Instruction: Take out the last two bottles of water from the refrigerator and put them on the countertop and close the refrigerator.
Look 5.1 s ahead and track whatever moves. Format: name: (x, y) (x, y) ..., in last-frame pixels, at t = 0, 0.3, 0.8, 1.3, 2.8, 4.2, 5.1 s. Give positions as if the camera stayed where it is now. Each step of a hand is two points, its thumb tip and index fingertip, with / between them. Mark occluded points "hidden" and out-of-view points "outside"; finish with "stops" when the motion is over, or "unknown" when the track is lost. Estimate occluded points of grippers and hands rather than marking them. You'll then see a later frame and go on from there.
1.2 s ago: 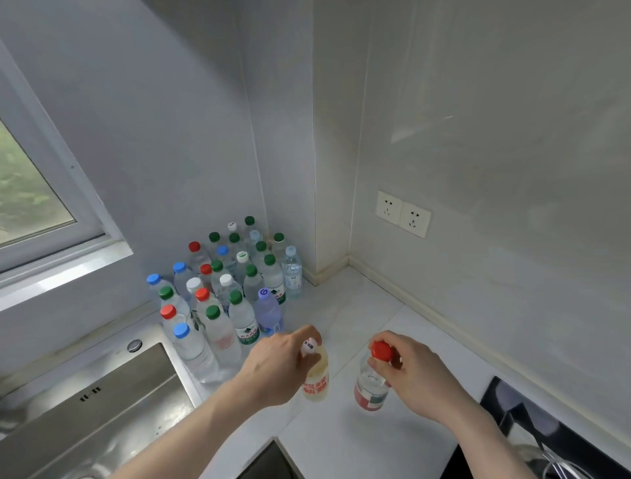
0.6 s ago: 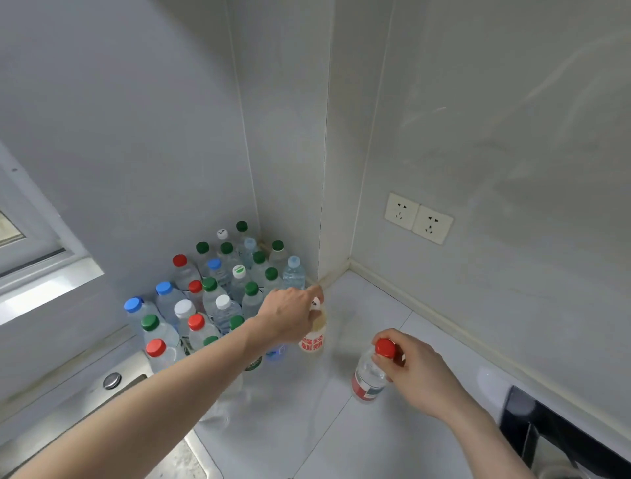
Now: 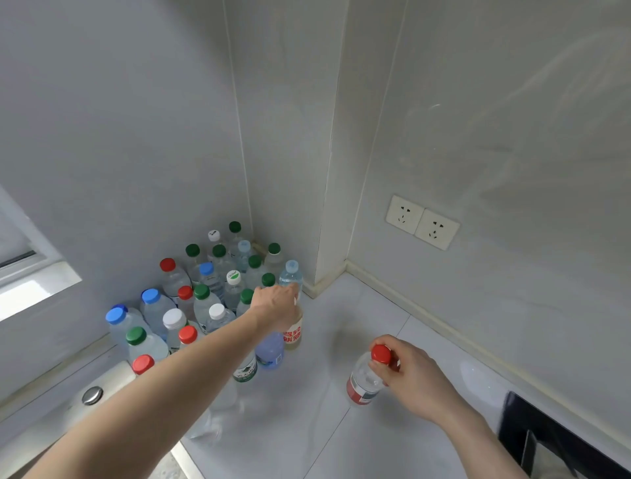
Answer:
white-capped bottle of yellowish drink: (293, 326) (289, 322) (288, 316) (288, 308) (281, 326) hidden hidden
red-capped clear water bottle: (367, 377) (356, 363) (324, 318) (304, 301) (302, 313) hidden hidden
left hand: (296, 302)/(293, 295) (289, 295)/(285, 293) (284, 320)/(288, 287) (278, 322)/(287, 288) (236, 374)/(225, 331) unknown
right hand: (373, 360)/(374, 357) (360, 347)/(360, 343) (327, 302)/(328, 298) (304, 282)/(306, 278) (327, 395)/(330, 357) unknown

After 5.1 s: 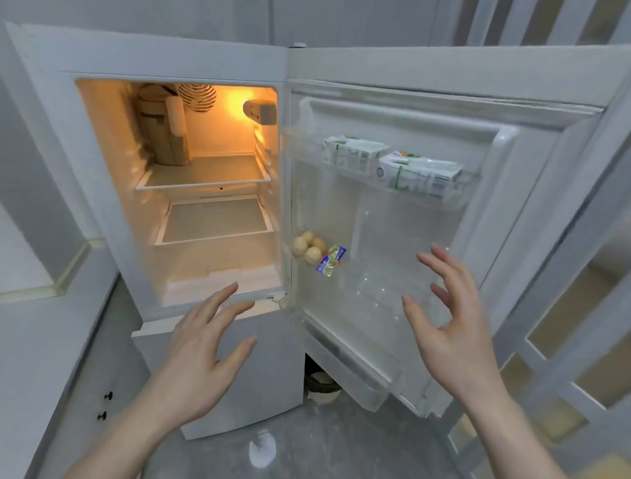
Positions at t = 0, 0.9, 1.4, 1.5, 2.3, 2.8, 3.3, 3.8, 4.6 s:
white upper refrigerator door: (419, 232) (488, 237) (436, 266) (397, 273) (196, 218) (196, 198) (208, 177) (220, 175) (226, 181)
left hand: (253, 338)/(254, 305) (384, 315)/(371, 273) (361, 371)/(346, 322) (339, 385)/(326, 332) (73, 311)/(50, 281) (39, 250)/(29, 240) (92, 241)/(33, 198) (115, 240)/(94, 192) (122, 271)/(111, 225)
right hand: (406, 298)/(416, 257) (516, 241)/(554, 195) (460, 308)/(476, 276) (425, 313)/(439, 276) (230, 267)/(220, 218) (204, 229)/(191, 191) (208, 205)/(197, 171) (215, 215)/(204, 177) (208, 225)/(203, 183)

